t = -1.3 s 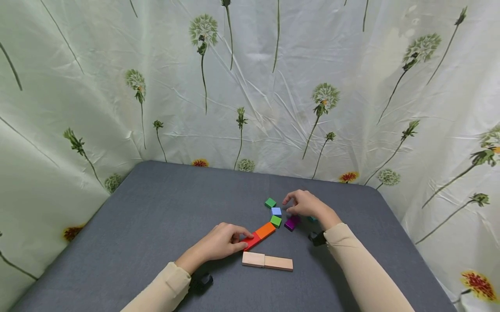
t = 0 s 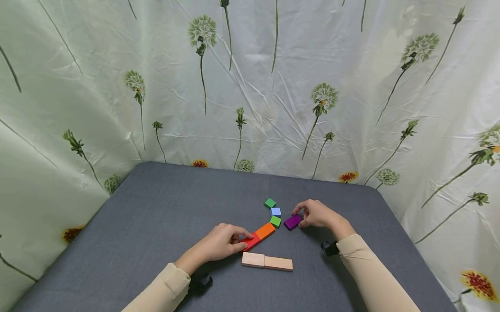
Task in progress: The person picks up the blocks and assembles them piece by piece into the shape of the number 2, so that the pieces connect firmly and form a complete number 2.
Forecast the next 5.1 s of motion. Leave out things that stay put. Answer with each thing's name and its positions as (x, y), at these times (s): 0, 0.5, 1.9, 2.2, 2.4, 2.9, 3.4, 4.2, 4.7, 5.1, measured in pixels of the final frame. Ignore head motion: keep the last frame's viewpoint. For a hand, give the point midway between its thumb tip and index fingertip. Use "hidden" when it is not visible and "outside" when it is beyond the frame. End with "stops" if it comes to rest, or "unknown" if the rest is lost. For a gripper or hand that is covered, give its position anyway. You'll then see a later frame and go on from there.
purple rectangular block: (293, 222) (294, 220) (294, 205) (289, 199) (284, 196) (271, 192) (261, 192) (254, 198) stops
right hand: (295, 223) (297, 223) (296, 209) (291, 204) (286, 201) (273, 197) (263, 197) (255, 200) stops

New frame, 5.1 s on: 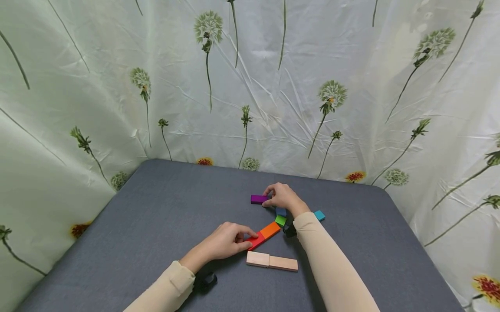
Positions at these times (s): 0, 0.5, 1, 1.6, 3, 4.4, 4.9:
right hand: (261, 202) (262, 200) (263, 200) (264, 200) (276, 196) (315, 216) (319, 216)

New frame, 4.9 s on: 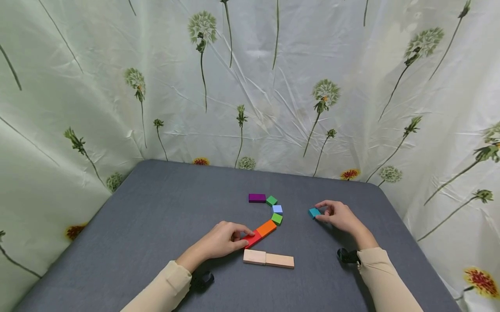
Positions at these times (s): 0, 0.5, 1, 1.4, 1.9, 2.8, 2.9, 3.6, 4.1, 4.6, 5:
teal square block: (315, 212) (312, 211) (308, 210) (307, 209) (303, 206) (288, 198) (284, 197) (261, 197) (251, 200) (244, 203) (241, 203)
right hand: (314, 214) (312, 213) (307, 212) (305, 211) (301, 207) (285, 199) (282, 199) (258, 199) (247, 202) (240, 204) (238, 204)

